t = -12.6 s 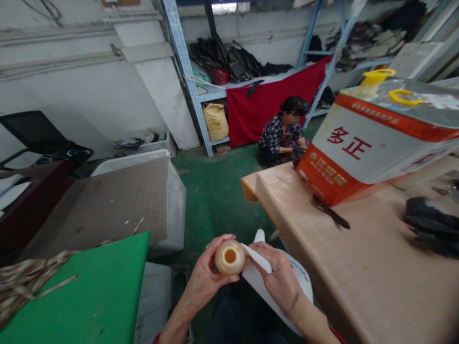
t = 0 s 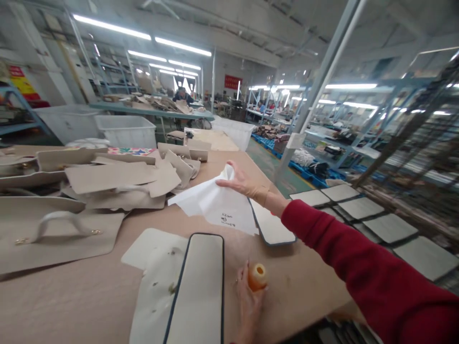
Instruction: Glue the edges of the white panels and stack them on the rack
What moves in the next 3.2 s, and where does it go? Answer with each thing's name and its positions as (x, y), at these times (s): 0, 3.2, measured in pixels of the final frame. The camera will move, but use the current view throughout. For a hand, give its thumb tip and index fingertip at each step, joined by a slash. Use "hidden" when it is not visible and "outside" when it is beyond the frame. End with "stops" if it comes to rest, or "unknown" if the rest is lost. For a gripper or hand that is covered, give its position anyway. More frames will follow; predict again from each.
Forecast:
amber plastic glue bottle: (257, 277) (267, 293)
white cloth with black markings: (219, 204) (229, 219)
left hand: (262, 285)/(248, 261) (235, 283)/(224, 274)
right hand: (215, 183)/(225, 159) (217, 201)/(217, 167)

